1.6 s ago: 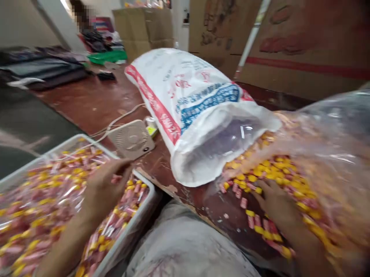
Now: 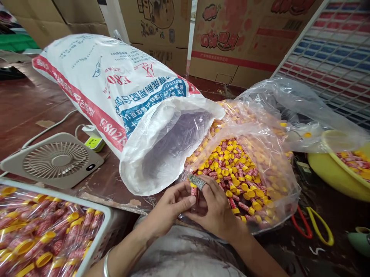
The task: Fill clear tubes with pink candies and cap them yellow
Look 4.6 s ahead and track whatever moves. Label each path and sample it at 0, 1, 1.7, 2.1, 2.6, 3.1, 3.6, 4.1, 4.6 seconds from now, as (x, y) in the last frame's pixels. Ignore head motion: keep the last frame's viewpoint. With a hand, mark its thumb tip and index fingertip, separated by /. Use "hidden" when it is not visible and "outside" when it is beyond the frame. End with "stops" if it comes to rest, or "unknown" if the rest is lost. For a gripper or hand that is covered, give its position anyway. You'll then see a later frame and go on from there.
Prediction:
clear candy tubes with yellow caps: (194, 192) (176, 186) (183, 195) (184, 192) (160, 175) (177, 193) (175, 189) outside hidden
left hand: (201, 199)/(198, 198) (182, 190)/(184, 181) (198, 200)/(196, 200) (199, 199)/(195, 198) (153, 173)/(156, 176) (192, 201)/(190, 198) (191, 192)/(189, 194) outside/(3, 212) (18, 190)/(22, 183)
right hand: (184, 206)/(193, 185) (212, 180)/(209, 177) (193, 204)/(194, 191) (184, 213)/(193, 183) (204, 180)/(202, 181) (201, 185)/(205, 194) (176, 206)/(187, 187) unknown

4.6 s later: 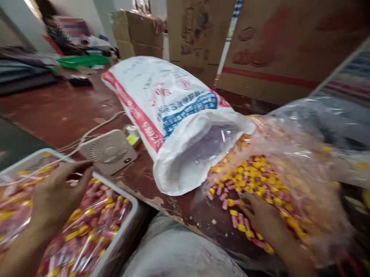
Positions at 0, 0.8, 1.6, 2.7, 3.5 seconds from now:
clear candy tubes with yellow caps: hidden (187, 175) (220, 199) (191, 168) (215, 192)
left hand: (96, 167)/(97, 162) (195, 178)/(192, 174) (227, 207)/(228, 200) (192, 169)/(189, 163) (231, 200)/(228, 199)
right hand: (245, 203)/(242, 201) (250, 194)/(251, 189) (210, 214)/(218, 199) (250, 202)/(249, 201) (210, 209)/(222, 187)

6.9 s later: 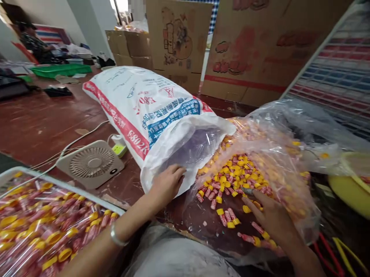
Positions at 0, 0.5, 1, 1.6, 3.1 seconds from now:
clear candy tube with yellow cap: hidden hidden hidden (194, 183) (186, 168)
left hand: (181, 174)/(186, 171) (214, 132)/(211, 127) (194, 153)/(193, 153) (200, 188)/(197, 177) (188, 169)/(191, 165)
right hand: (246, 198)/(244, 196) (251, 199)/(247, 197) (249, 200)/(249, 201) (236, 180)/(236, 182) (238, 217)/(238, 215)

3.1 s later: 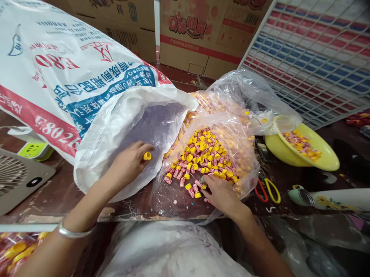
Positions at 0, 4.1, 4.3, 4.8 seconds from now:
left hand: (148, 156)/(153, 151) (93, 197)/(100, 189) (142, 176)/(146, 176) (170, 194)/(170, 191)
right hand: (204, 188)/(204, 186) (191, 167)/(191, 166) (188, 168)/(188, 165) (171, 186)/(178, 187)

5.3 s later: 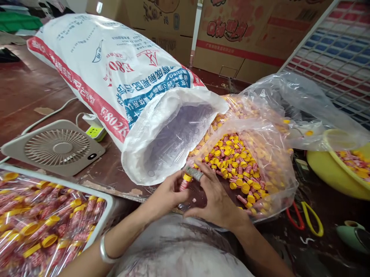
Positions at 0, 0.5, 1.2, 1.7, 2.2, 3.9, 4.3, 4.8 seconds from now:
clear candy tubes with yellow caps: (186, 182) (162, 176) (182, 182) (177, 150) (172, 162) hidden hidden hidden
left hand: (194, 191)/(192, 186) (160, 173)/(168, 172) (202, 188)/(200, 192) (176, 155)/(176, 155) (182, 166)/(181, 164) (25, 185)/(26, 179) (162, 163)/(166, 167) (175, 181)/(172, 169)
right hand: (183, 206)/(191, 172) (209, 190)/(210, 190) (185, 201)/(194, 177) (219, 171)/(221, 172) (220, 170)/(218, 173) unknown

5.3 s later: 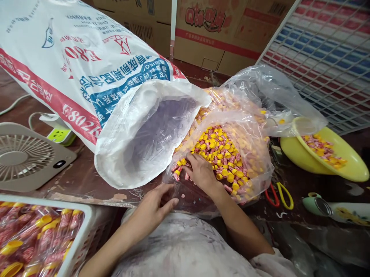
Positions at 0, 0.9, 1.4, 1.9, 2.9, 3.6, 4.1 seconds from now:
clear candy tubes with yellow caps: (168, 197) (177, 184) (156, 165) (154, 165) (161, 182) (145, 159) (155, 176)
pink candy with yellow cap: hidden hidden hidden hidden hidden (191, 167) (178, 184)
left hand: (177, 198)/(177, 186) (184, 192)/(182, 192) (157, 168)/(161, 168) (158, 163)/(164, 158) (175, 186)/(170, 188) (161, 163)/(159, 159) (170, 168)/(171, 169)
right hand: (184, 165)/(184, 160) (170, 202)/(176, 181) (200, 170)/(204, 161) (188, 170)/(193, 170) (169, 202)/(175, 173) (191, 169)/(188, 168) (188, 186)/(185, 189)

